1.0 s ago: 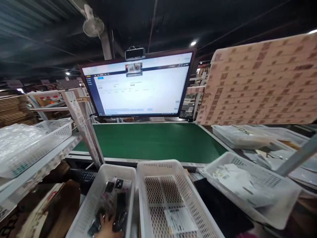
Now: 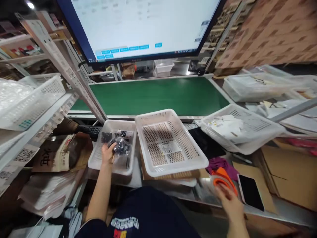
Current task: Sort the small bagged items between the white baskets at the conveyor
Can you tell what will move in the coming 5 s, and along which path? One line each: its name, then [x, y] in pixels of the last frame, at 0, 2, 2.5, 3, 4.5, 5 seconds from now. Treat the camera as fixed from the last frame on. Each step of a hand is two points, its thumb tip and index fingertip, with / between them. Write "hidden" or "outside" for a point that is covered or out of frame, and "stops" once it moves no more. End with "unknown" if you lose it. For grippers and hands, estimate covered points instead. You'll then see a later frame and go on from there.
bunch of bagged black parts: [119, 145] [144, 173] [142, 173] [167, 161] [168, 149] [168, 149]
small handful of bagged black parts: [124, 134] [124, 134] [124, 134] [124, 134] [123, 136] [127, 127]
left hand: [117, 141]/[114, 138] [138, 164]/[140, 162] [142, 164]/[143, 161] [144, 167]/[147, 163] [125, 147]/[126, 142] [130, 132]/[129, 126]
right hand: [222, 183]/[228, 186] [157, 173]/[151, 158] [152, 175]/[150, 153] [171, 159]/[171, 153] [199, 159]/[210, 151] [188, 163]/[192, 161]

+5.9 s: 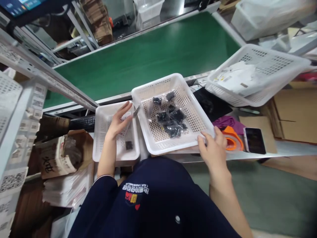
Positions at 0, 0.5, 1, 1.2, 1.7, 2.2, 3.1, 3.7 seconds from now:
small bagged black part: [129, 145] [128, 143] [122, 124] [163, 120] hidden hidden hidden hidden
flat packet with pink label: [123, 126] [121, 127] [113, 121] [141, 104] [175, 108] stops
smartphone: [255, 140] [255, 140] [255, 140] [255, 140] [259, 141] [255, 141] [251, 141] [294, 122]
left hand: [127, 114]/[126, 104] [127, 143]/[128, 135] [116, 123]/[109, 117] [143, 122]/[140, 114] [169, 146]/[170, 139] [185, 166]/[178, 150] [165, 155]/[163, 150] [186, 149]/[181, 144]
right hand: [198, 137]/[199, 133] [199, 136]/[198, 132] [229, 143]/[230, 136] [259, 144]/[258, 140] [283, 160]/[276, 147] [270, 167]/[267, 155] [247, 150]/[266, 146] [280, 135]/outside

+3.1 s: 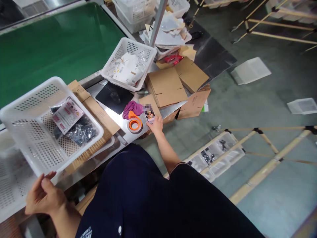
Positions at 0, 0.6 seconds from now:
smartphone: [150, 114] [141, 100]
left hand: [49, 178]/[45, 173] [39, 171]/[39, 166]
right hand: [147, 123]/[155, 115] [131, 115]/[150, 97]

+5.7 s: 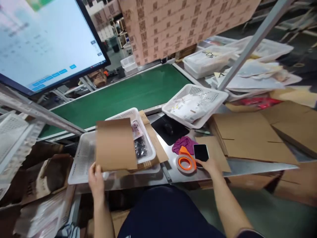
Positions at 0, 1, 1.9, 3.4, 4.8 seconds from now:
smartphone: [201, 153] [137, 148] [123, 167] [119, 159] [121, 159]
flat brown cardboard piece: [116, 145] [121, 138] stops
left hand: [101, 164]/[96, 161] [115, 158]/[117, 139] [115, 170]/[117, 161] [113, 156]/[114, 158] [118, 157]/[113, 150]
right hand: [194, 156]/[201, 155] [131, 166]/[137, 141] [118, 191]/[123, 159] [116, 178]/[120, 156] [121, 176]/[121, 158]

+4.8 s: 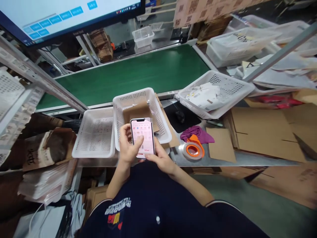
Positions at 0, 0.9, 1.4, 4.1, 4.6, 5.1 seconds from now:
left hand: [143, 135]/[133, 127] [137, 131]/[134, 124] [142, 131]/[132, 127] unknown
right hand: [143, 155]/[141, 137] [147, 162]/[139, 135] [144, 160]/[137, 136] [145, 165]/[140, 136] [144, 166]/[142, 139] [146, 156]/[141, 139]

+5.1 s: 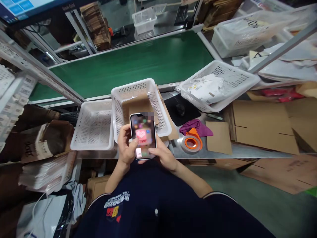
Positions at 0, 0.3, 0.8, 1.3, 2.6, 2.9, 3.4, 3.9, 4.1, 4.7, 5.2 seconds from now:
left hand: [139, 138]/[134, 127] [139, 138]/[134, 127] [146, 139]/[136, 125] [138, 131]/[135, 128] [136, 135]/[134, 126] [143, 137]/[137, 124] [137, 128]/[137, 123] [131, 129]/[134, 124] [131, 129]/[133, 124] [146, 141]/[137, 122] [144, 142]/[139, 123]
right hand: [146, 149]/[141, 132] [145, 152]/[142, 134] [146, 152]/[142, 133] [147, 152]/[143, 132] [150, 157]/[142, 136] [153, 133]/[141, 131] [154, 141]/[142, 131] [147, 156]/[139, 134] [146, 156]/[138, 134] [147, 142]/[143, 132] [147, 147]/[146, 132]

